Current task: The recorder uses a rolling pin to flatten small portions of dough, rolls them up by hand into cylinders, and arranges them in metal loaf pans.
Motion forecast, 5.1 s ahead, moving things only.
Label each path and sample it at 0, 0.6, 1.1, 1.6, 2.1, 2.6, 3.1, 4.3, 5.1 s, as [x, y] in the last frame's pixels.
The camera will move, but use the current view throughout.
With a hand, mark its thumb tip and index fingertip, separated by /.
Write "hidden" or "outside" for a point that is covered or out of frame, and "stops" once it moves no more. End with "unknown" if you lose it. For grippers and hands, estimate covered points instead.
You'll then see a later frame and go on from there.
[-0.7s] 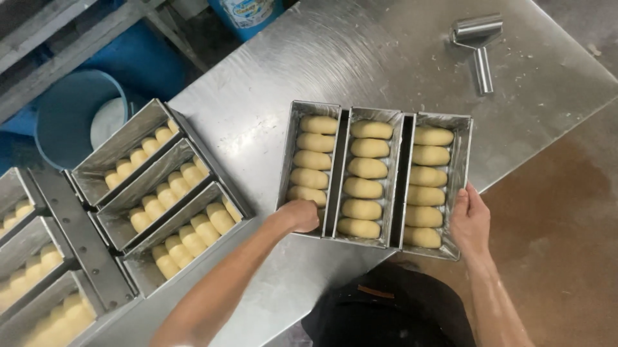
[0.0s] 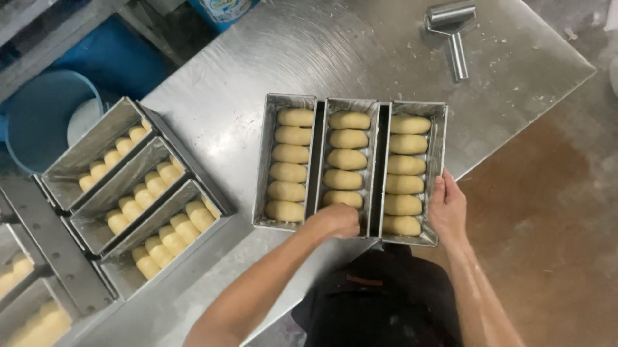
left hand: [349, 230]/[345, 230] [356, 210]/[350, 209] [355, 199]/[352, 199] [361, 167]/[355, 163] [364, 155]/[351, 130] [362, 143]/[354, 118] [323, 165]/[312, 137] [261, 173]/[254, 158] [260, 172]/[257, 162]
right hand: [439, 176]/[439, 163] [438, 177]/[436, 160] [438, 176]/[436, 161] [437, 177]/[437, 162] [436, 176]/[436, 161] [438, 174]/[445, 155] [400, 151]/[404, 121] [406, 192]/[406, 177] [402, 211]/[405, 218]

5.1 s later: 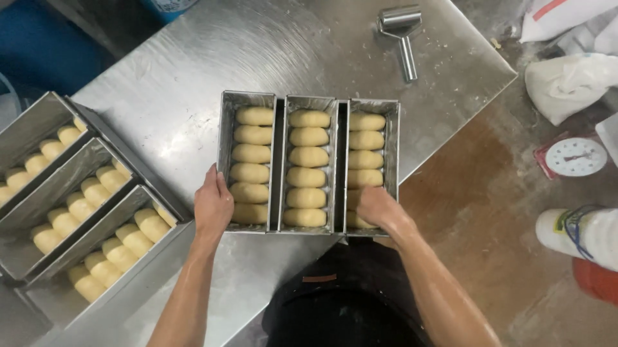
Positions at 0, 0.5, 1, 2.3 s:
three-section metal loaf pan with dough rolls: [308, 165] [307, 163] [305, 158] [144, 262]
left hand: [219, 174]/[215, 164] [206, 194]/[197, 178] outside/[197, 336] outside
right hand: [363, 205]/[366, 211] [358, 213]/[361, 214] [349, 184]/[351, 173] [131, 271]/[129, 257]

